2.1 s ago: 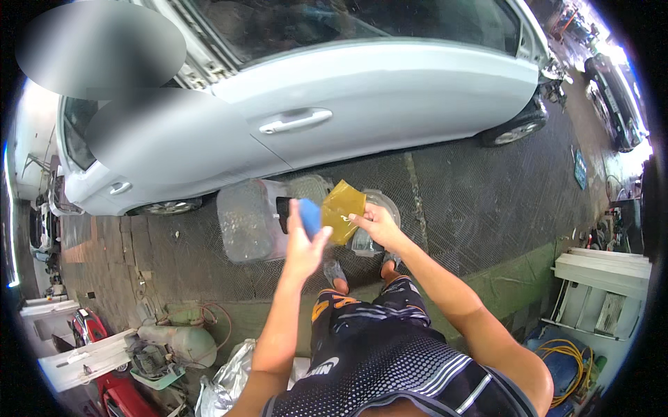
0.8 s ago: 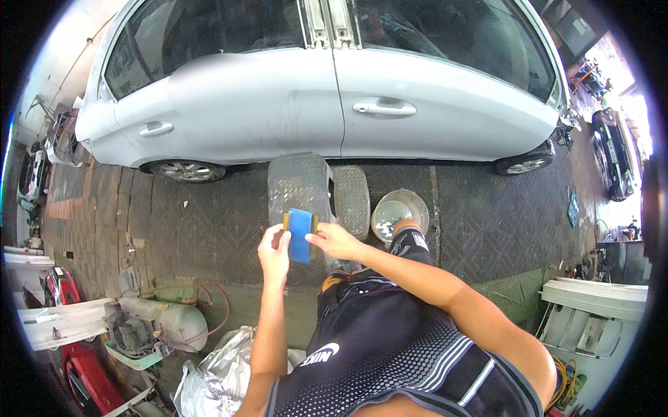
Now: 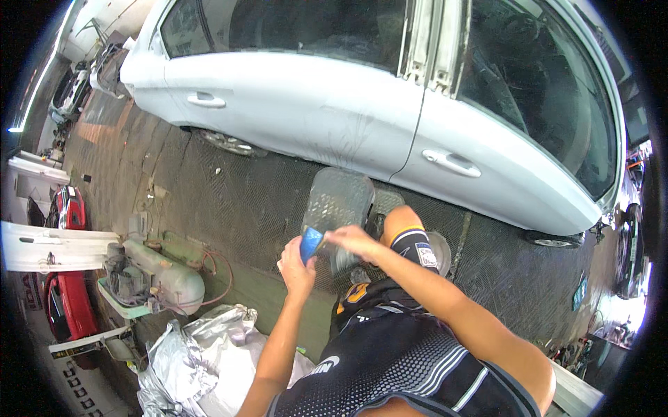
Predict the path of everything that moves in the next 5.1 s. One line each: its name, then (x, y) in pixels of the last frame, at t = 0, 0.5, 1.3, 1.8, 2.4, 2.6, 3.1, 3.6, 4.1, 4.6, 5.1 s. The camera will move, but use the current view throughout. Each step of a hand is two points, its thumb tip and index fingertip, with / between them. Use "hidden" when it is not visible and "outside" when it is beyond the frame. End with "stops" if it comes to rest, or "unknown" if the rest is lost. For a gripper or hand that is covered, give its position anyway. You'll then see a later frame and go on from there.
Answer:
blue sanding block: (310, 244) (299, 354) (286, 288) (228, 249) (216, 258) (205, 258) (121, 156) (136, 108) (121, 104) outside outside
yellow-backed sandpaper sheet: (305, 234) (297, 341) hidden hidden hidden hidden hidden hidden hidden outside outside
dark worn sandpaper piece: (327, 240) (383, 227) (356, 167) outside outside outside stops
left hand: (311, 261)/(299, 240) (306, 364)/(292, 354) (292, 296)/(281, 281) (223, 237)/(224, 232) (222, 263)/(213, 252) (211, 264)/(203, 250) (127, 155)/(126, 150) (139, 113)/(142, 100) (134, 87)/(135, 93) outside outside
right hand: (327, 235)/(332, 241) (376, 228)/(373, 226) (352, 175)/(345, 163) outside outside outside outside outside outside outside outside

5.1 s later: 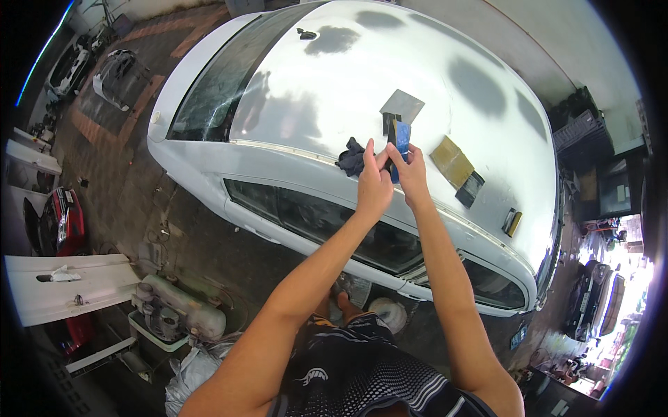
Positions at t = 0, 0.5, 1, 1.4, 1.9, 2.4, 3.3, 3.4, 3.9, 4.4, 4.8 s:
blue sanding block: (401, 144) (401, 167) (406, 198) (404, 204) (412, 222) (418, 237) (351, 147) (358, 154) (312, 130) (304, 129) (282, 112)
yellow-backed sandpaper sheet: (391, 131) (391, 182) (388, 199) (396, 191) (416, 215) (424, 227) (340, 152) (347, 164) (305, 141) (300, 141) (278, 124)
dark cloth rag: (353, 158) (353, 158) (353, 158) (353, 158) (353, 158) (353, 158) (265, 120) (247, 137) (240, 140) (239, 141) (245, 137)
left hand: (383, 166)/(369, 140) (378, 183)/(381, 151) (383, 200)/(389, 194) (391, 228)/(390, 195) (400, 252)/(407, 219) (404, 248)/(411, 218) (270, 113)/(264, 115) (257, 128)/(246, 128) (249, 139)/(239, 134) (249, 141)/(240, 136) (254, 138)/(246, 133)
right hand: (390, 145)/(400, 145) (414, 163)/(416, 161) (420, 188)/(413, 186) (407, 204)/(408, 202) (415, 223)/(412, 223) (422, 231)/(417, 232) (354, 161)/(348, 148) (361, 167)/(351, 155) (316, 140)/(307, 136) (307, 133)/(295, 130) (292, 121)/(281, 121)

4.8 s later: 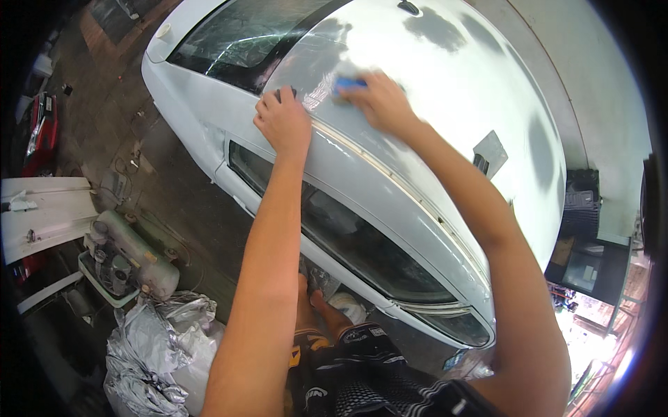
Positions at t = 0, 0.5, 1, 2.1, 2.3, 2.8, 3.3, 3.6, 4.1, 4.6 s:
blue sanding block: (354, 87) (381, 135) (385, 148) (398, 132) (365, 68) (346, 56) (330, 69) (340, 105) (323, 84) (308, 84)
yellow-backed sandpaper sheet: (340, 99) (365, 148) (369, 157) (386, 147) (348, 75) (329, 62) (315, 79) (311, 85) (306, 96) (308, 88)
left hand: (296, 103)/(288, 91) (291, 102)/(283, 89) (281, 101)/(264, 93) (293, 108)/(277, 95) (298, 108)/(284, 94) (298, 109)/(285, 95) (295, 109)/(280, 95) (293, 108)/(278, 93) (295, 107)/(277, 93) (293, 108)/(270, 94)
right hand: (362, 104)/(347, 97) (379, 152)/(367, 138) (371, 158)/(361, 143) (402, 147)/(388, 136) (363, 85)/(353, 77) (343, 74)/(334, 66) (329, 91)/(320, 83) (338, 117)/(328, 107) (325, 106)/(316, 96) (309, 108)/(301, 98)

